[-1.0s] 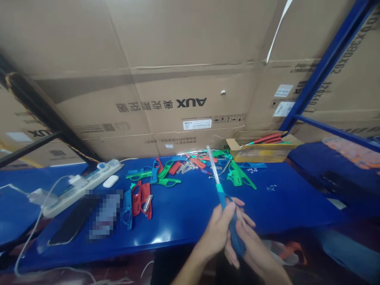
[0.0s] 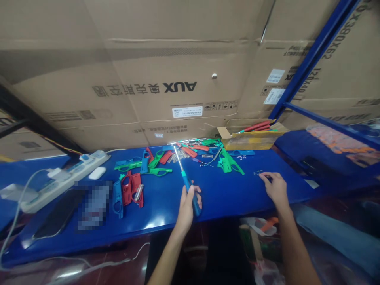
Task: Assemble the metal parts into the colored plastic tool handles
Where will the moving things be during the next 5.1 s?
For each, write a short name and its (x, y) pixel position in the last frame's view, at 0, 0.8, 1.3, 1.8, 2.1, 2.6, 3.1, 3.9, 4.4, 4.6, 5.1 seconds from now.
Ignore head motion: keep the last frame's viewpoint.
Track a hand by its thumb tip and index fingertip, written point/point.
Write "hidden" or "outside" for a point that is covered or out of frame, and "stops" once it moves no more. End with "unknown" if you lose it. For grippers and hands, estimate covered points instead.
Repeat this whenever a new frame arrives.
blue lighter with metal tube: (188, 187) (171, 187) (173, 184) (168, 191) (182, 190) (188, 192) (186, 192) (188, 192) (186, 192) (185, 193) (185, 196)
small red-purple screwdriver: (207, 165) (207, 165) (207, 165) (207, 165) (207, 165) (207, 165) (207, 165) (235, 158) (227, 188) (228, 187) (223, 184)
left hand: (194, 184)/(195, 183) (171, 184)/(178, 179) (173, 183)/(183, 187) (163, 187)/(173, 180) (175, 188)/(178, 181) (207, 209)/(210, 193) (208, 204)/(208, 188) (208, 206)/(214, 194) (210, 209)/(215, 202) stops
right hand: (260, 172)/(261, 176) (188, 207)/(187, 210) (187, 207)/(185, 211) (184, 212)/(181, 203) (202, 207)/(200, 200) (214, 201)/(211, 195) (211, 182)/(208, 173) (230, 158)/(233, 146) (220, 187)/(225, 177) (223, 188)/(229, 179) (220, 183)/(223, 168)

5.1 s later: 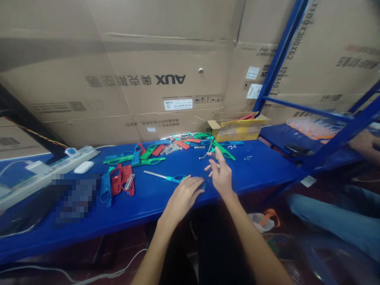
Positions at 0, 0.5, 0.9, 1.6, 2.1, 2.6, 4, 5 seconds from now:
small red-purple screwdriver: (214, 163) (208, 162) (209, 160) (210, 164) (209, 163) (209, 163) (205, 165) (202, 168)
right hand: (211, 161)/(213, 147) (204, 164)/(205, 150) (204, 163)/(210, 148) (207, 167)/(215, 153) (206, 166)/(215, 152) (206, 167)/(214, 152) (201, 172)/(209, 156) (207, 164)/(201, 160)

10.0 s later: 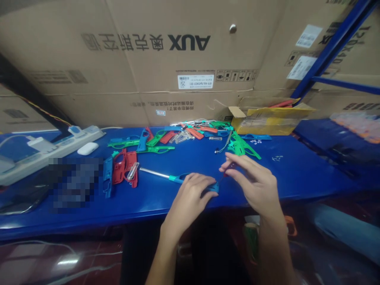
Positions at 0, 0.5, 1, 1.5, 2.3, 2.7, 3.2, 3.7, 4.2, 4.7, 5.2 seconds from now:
blue lighter with metal tube: (182, 179) (181, 178) (182, 180) (181, 180) (179, 181) (178, 182) (177, 182) (180, 180) (187, 179) (243, 141) (237, 149)
small red-purple screwdriver: (226, 169) (226, 166) (230, 169) (228, 166) (220, 169) (223, 173) (219, 166) (217, 161) (223, 165) stops
left hand: (218, 194)/(220, 184) (218, 193)/(219, 183) (218, 194)/(219, 183) (219, 194)/(220, 183) (220, 194)/(221, 183) (220, 194)/(219, 184) (219, 194)/(219, 184) (218, 191)/(219, 177) (181, 168)/(181, 159) (183, 169)/(187, 167) (198, 172)/(200, 170)
right hand: (228, 169)/(222, 155) (227, 167)/(221, 157) (232, 168)/(225, 151) (228, 171)/(227, 156) (224, 172)/(216, 157) (226, 173)/(222, 168) (219, 168)/(217, 159) (214, 163)/(210, 161) (197, 186)/(197, 180) (237, 154)/(233, 162) (233, 157)/(234, 170)

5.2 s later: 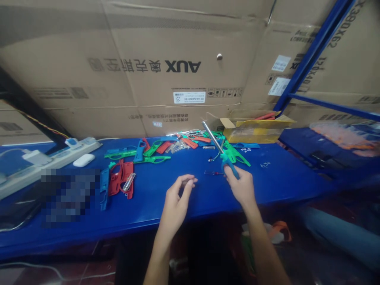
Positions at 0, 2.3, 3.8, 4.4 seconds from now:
blue lighter with metal tube: (226, 159) hidden (271, 117) (271, 117)
green plastic handle shell: (153, 149) (153, 149) (151, 139) (186, 159)
left hand: (193, 181)/(194, 178) (195, 183)/(201, 184) (154, 140)/(154, 139) (185, 148)/(187, 140)

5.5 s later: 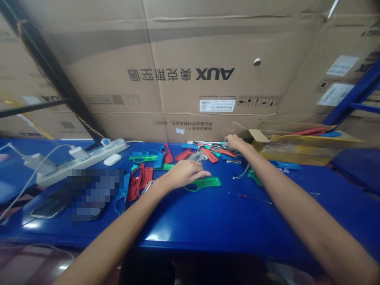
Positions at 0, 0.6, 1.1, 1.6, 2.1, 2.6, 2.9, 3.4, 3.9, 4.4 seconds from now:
metal tube with teal collar: (221, 143) (228, 132) (209, 164) (210, 158) (208, 158) (206, 151) (206, 152) (201, 160) stops
left hand: (211, 175)/(199, 181) (203, 159)/(204, 153) (212, 168)/(215, 159) (204, 161)/(207, 158) (205, 169)/(209, 155) (189, 153)/(198, 148) (192, 155)/(201, 149) (194, 163)/(196, 162) (197, 163)/(197, 161) (200, 165)/(197, 164)
right hand: (221, 143)/(221, 139) (232, 138)/(228, 135) (212, 168)/(207, 166) (219, 162)/(215, 161) (214, 161)/(210, 159) (218, 158)/(215, 150) (218, 155)/(216, 155) (211, 167)/(209, 166) (210, 167)/(206, 160) (212, 166)/(206, 162)

